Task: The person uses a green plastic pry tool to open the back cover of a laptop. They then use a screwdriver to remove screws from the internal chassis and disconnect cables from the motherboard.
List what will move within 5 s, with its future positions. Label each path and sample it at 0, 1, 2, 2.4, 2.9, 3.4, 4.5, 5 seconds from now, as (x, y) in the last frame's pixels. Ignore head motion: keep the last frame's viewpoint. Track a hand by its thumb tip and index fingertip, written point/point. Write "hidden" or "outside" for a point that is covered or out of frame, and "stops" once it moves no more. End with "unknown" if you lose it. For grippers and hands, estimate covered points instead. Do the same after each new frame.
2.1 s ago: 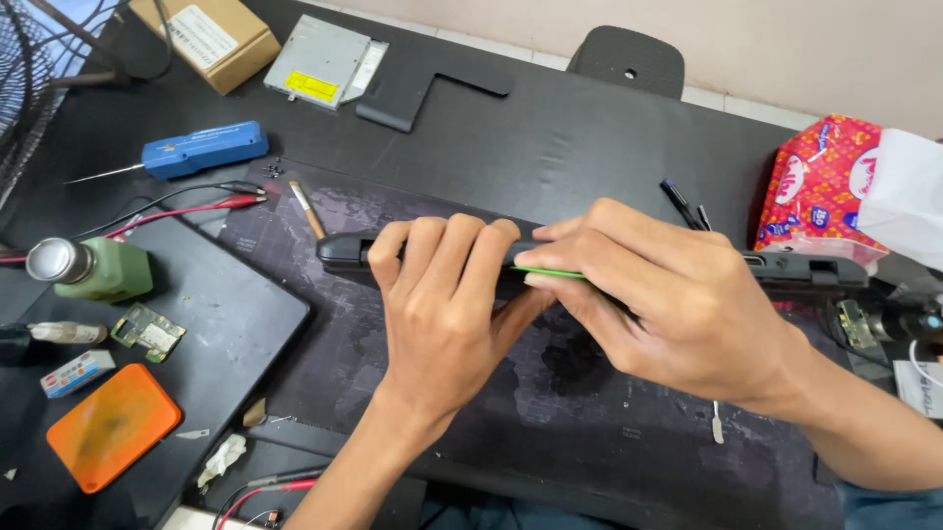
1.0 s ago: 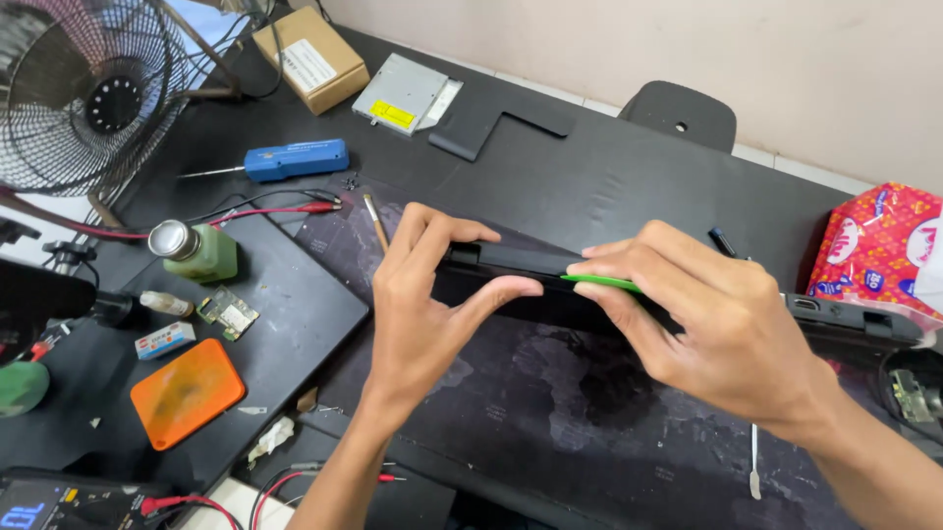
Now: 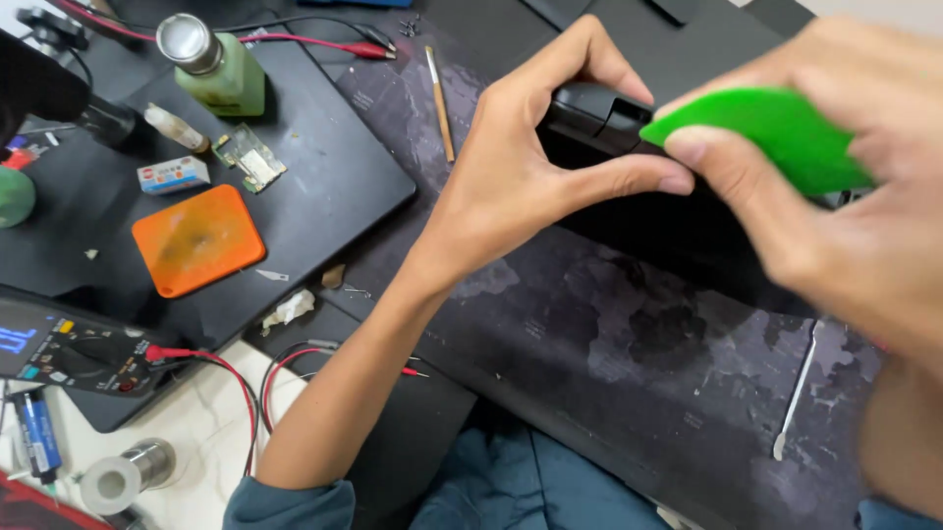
black laptop: (722, 206) (863, 214) (804, 225) (783, 221) (767, 232) (937, 204) (751, 184) (644, 265)
green plastic pry tool: (766, 135) (584, 81) outside outside (818, 429) outside (919, 385) (760, 420)
left hand: (682, 183)/(625, 120) (643, 136)/(605, 90) (642, 157)/(619, 87) (680, 158)/(714, 98) outside (910, 282)/outside (807, 249)/(911, 199) (532, 207)/(477, 86)
right hand: (681, 132)/(688, 109) (596, 125)/(602, 37) outside (939, 395)/(941, 383) (788, 411)/(813, 410) outside (891, 372)/(907, 362) (724, 413)/(779, 405)

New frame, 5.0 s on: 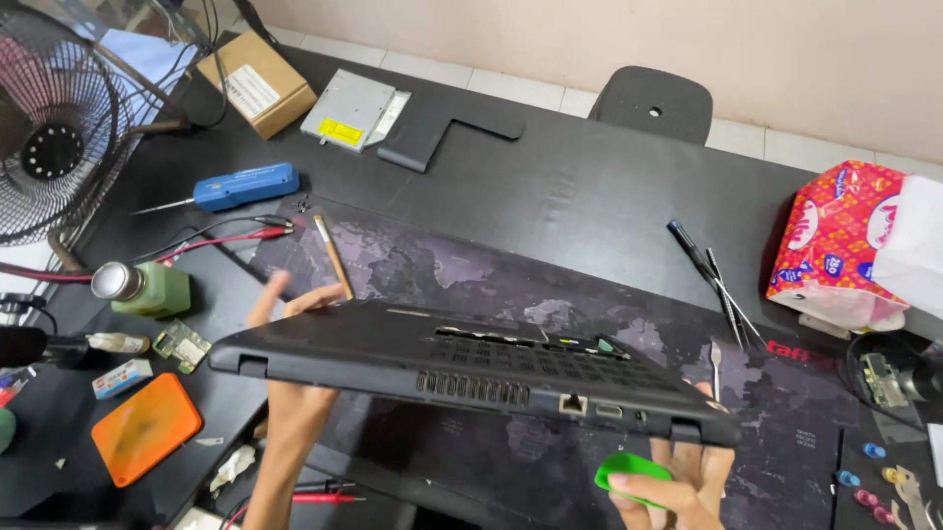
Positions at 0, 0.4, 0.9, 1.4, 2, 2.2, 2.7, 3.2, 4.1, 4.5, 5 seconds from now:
black laptop: (471, 368) (496, 334) (471, 377) (392, 324) (401, 279) (418, 251) (435, 272) (471, 262) (487, 256) stops
green plastic pry tool: (634, 476) (656, 349) (619, 246) (457, 215) (469, 158) outside outside (616, 164) (701, 173) (705, 193) (671, 160)
left hand: (362, 352)/(287, 280) (342, 375)/(322, 331) (387, 528)/(305, 516) (368, 398)/(239, 320) (225, 83)/(188, 30) (261, 50)/(211, 12) (227, 71)/(235, 57) (307, 68)/(268, 66) (585, 283)/(516, 191) (597, 302)/(528, 197) (613, 289)/(517, 200)
right hand: (608, 477)/(640, 457) (632, 351)/(638, 343) (619, 245)/(620, 245) (453, 197)/(447, 198) (458, 151)/(436, 130) outside outside (572, 178)/(569, 159) (654, 169)/(659, 132) (652, 193)/(657, 161) (624, 172)/(629, 154)

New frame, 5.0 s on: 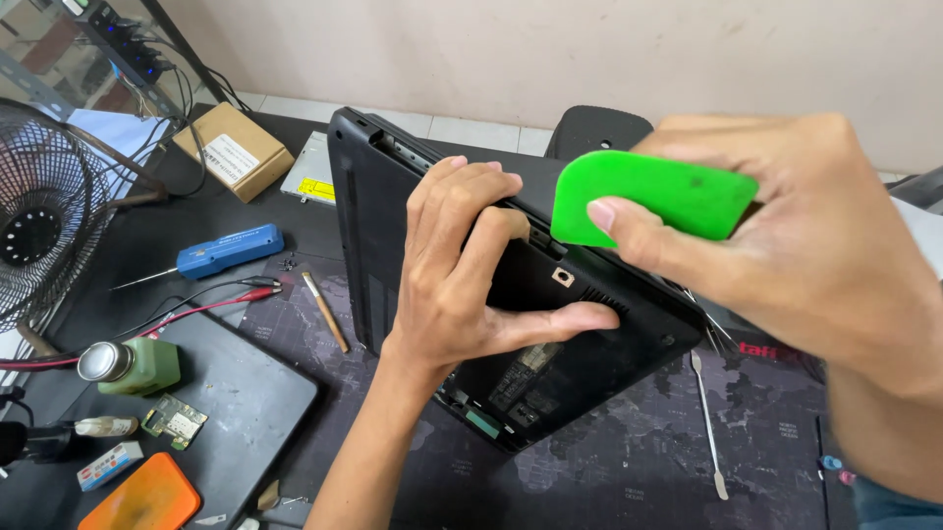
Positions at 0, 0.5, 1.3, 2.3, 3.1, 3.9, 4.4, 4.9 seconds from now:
black laptop: (504, 287) (502, 289) (512, 295) (535, 284) (528, 303) (504, 422) (509, 457) (502, 461)
green plastic pry tool: (651, 199) (603, 184) (575, 178) (681, 142) (679, 145) (620, 369) stops
black screwdriver with blue cap: (710, 321) (710, 321) (710, 321) (710, 321) (710, 321) (681, 279) (705, 246) (591, 269)
left hand: (611, 311)/(522, 239) (601, 312)/(512, 226) (562, 270)/(472, 191) (600, 240)/(516, 163) (611, 253)/(500, 202) (514, 292)/(463, 286) (512, 330)/(469, 324) (505, 328)/(465, 319)
right hand: (615, 211)/(617, 196) (571, 216)/(574, 217) (553, 222)/(535, 206) (648, 171)/(639, 157) (671, 139)/(674, 145) (673, 331)/(688, 314) (712, 281)/(722, 270) (574, 275)/(579, 256)

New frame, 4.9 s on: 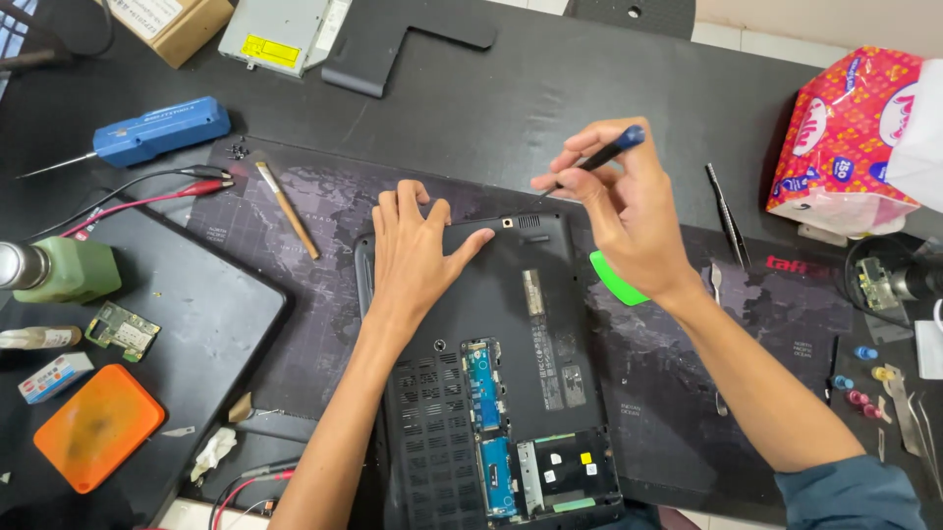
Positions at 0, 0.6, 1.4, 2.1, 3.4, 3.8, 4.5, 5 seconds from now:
black laptop: (483, 375) (483, 379) (476, 374) (466, 375) (470, 379) (471, 375) (471, 377) (461, 377)
black screwdriver with blue cap: (592, 162) (528, 166) (508, 169) (516, 167) (533, 135) (514, 153) (519, 161) (529, 139)
left hand: (488, 235)/(442, 224) (515, 210)/(516, 172) (526, 196)/(514, 157) (530, 198)/(510, 170) (470, 229)/(466, 204) (478, 236)/(473, 220) (478, 235)/(469, 220) (449, 209)/(441, 207)
right hand: (572, 168)/(580, 144) (505, 181)/(552, 135) (514, 158)/(529, 133) (514, 170)/(548, 146) (550, 126)/(602, 66) (529, 142)/(556, 87) (526, 156)/(560, 114) (558, 116)/(619, 82)

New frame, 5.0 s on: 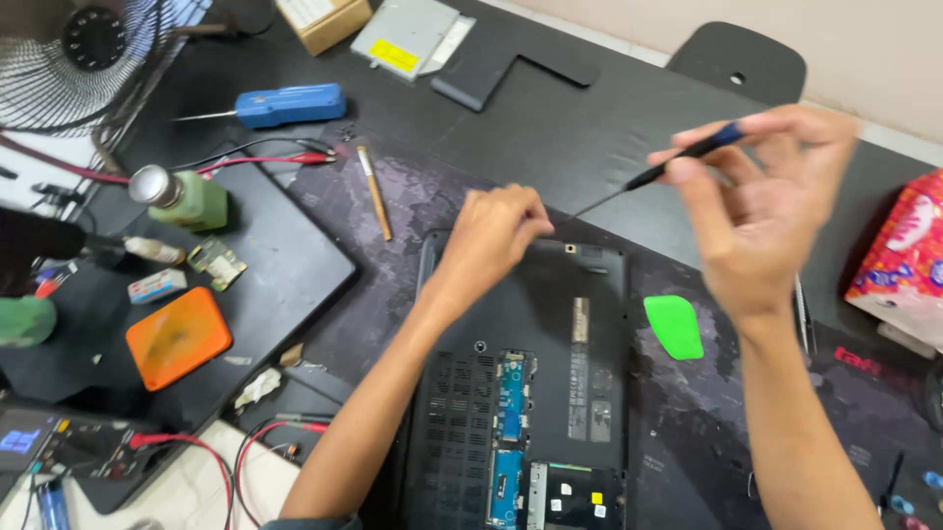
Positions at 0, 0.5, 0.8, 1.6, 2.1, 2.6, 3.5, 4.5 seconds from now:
black laptop: (519, 386) (519, 386) (519, 386) (536, 393) (536, 398) (535, 332) (506, 255) (465, 251)
black screwdriver with blue cap: (656, 172) (697, 192) (707, 215) (836, 254) stops
left hand: (542, 225)/(535, 221) (346, 135)/(339, 134) (369, 135)/(355, 137) (575, 285)/(545, 235) (565, 271)/(521, 252) (612, 229)/(554, 179) (570, 309)/(520, 301) (506, 260)/(455, 272)
right hand: (682, 157)/(755, 135) (691, 161)/(708, 114) (684, 186)/(701, 146) (621, 432)/(661, 362) (616, 432)/(655, 355) (636, 407)/(658, 347) (617, 274)/(651, 244) (674, 340)/(686, 329)

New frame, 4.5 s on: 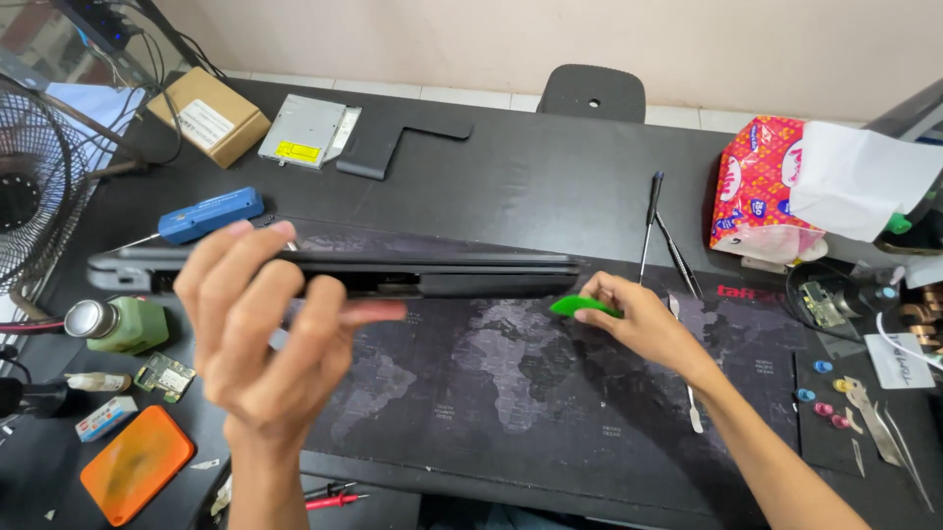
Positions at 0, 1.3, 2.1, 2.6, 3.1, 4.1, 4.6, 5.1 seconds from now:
black laptop: (346, 275) (370, 203) (384, 188) (422, 150) (422, 160) (434, 245) (439, 242) (434, 256)
green plastic pry tool: (585, 306) (625, 192) (588, 206) (576, 208) (584, 277) stops
left hand: (371, 270)/(331, 287) (402, 214)/(334, 179) (389, 195)/(330, 148) (392, 106)/(352, 46) (398, 112)/(354, 60) (263, 263)/(275, 273) (288, 257)/(236, 255) (526, 252)/(476, 217)
right hand: (578, 318)/(586, 307) (602, 193)/(626, 179) (572, 210)/(584, 211) (563, 209)/(568, 203) (543, 282)/(559, 236) (582, 215)/(585, 194) (581, 221)/(583, 190) (612, 246)/(653, 180)

